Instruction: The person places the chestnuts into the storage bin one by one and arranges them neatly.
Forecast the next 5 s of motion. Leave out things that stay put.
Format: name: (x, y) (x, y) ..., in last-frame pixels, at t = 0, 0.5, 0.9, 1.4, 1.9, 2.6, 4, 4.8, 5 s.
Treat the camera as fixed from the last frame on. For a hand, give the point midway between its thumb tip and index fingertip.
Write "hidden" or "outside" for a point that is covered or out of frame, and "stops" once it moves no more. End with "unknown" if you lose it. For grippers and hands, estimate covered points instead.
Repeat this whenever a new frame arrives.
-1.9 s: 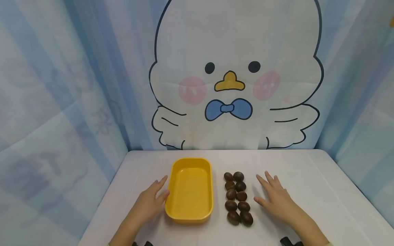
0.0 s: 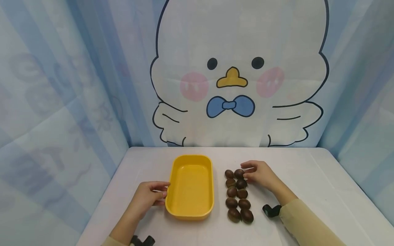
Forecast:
brown chestnut: (239, 174) (239, 174) (239, 174) (240, 172) (239, 167) (224, 167) (193, 167) (187, 162) (183, 164)
right hand: (242, 170) (239, 171) (239, 172) (240, 171) (239, 166) (224, 165) (193, 166) (188, 161) (185, 162)

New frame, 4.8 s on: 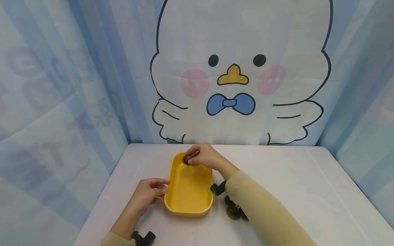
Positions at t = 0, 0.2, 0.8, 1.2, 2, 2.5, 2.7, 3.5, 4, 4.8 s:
brown chestnut: (187, 160) (183, 161) (181, 166) stops
right hand: (188, 158) (185, 160) (182, 165) (181, 166) (183, 164) (184, 161) (186, 161) (195, 156) (208, 154) (226, 161)

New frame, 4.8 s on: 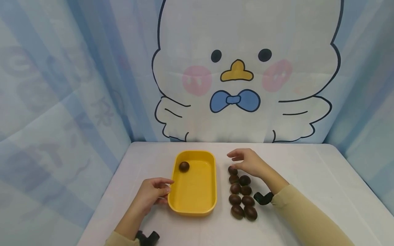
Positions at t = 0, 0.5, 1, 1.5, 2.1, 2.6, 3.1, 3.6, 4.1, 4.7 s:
brown chestnut: (233, 170) (233, 170) (232, 170) (233, 170) (232, 168) (231, 163) (222, 158) (209, 154) (197, 154) (183, 160)
right hand: (230, 160) (232, 167) (231, 169) (232, 169) (232, 166) (230, 162) (223, 156) (210, 154) (197, 153) (183, 159)

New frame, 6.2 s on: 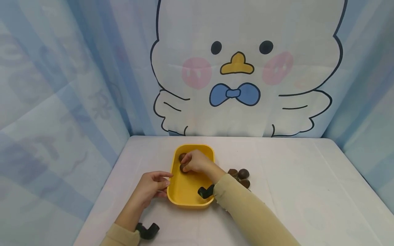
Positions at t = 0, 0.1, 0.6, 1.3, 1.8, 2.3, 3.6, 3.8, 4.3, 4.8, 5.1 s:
right hand: (184, 167) (184, 167) (185, 167) (185, 165) (185, 160) (187, 157) (206, 159) (211, 160) (224, 161) (235, 164) (242, 165)

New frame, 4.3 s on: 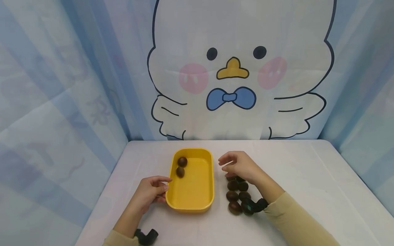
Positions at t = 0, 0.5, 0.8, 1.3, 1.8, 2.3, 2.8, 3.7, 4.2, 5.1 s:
dark brown chestnut: (241, 178) (241, 178) (241, 178) (241, 176) (242, 177) (243, 175) (242, 173) (230, 167) (219, 166) (199, 164)
right hand: (222, 164) (232, 167) (239, 167) (243, 173) (242, 175) (243, 175) (242, 172) (229, 166) (218, 165) (199, 164)

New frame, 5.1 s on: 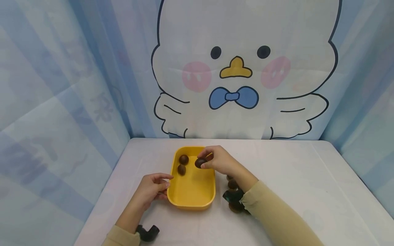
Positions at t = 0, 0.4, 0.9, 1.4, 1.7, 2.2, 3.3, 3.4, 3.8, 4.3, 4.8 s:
dark brown chestnut: (201, 163) (192, 161) (185, 164) (181, 172) (181, 175) stops
right hand: (200, 162) (192, 160) (185, 163) (181, 171) (181, 174) (182, 175) (184, 170) (185, 169) (185, 166) (189, 162) (198, 159)

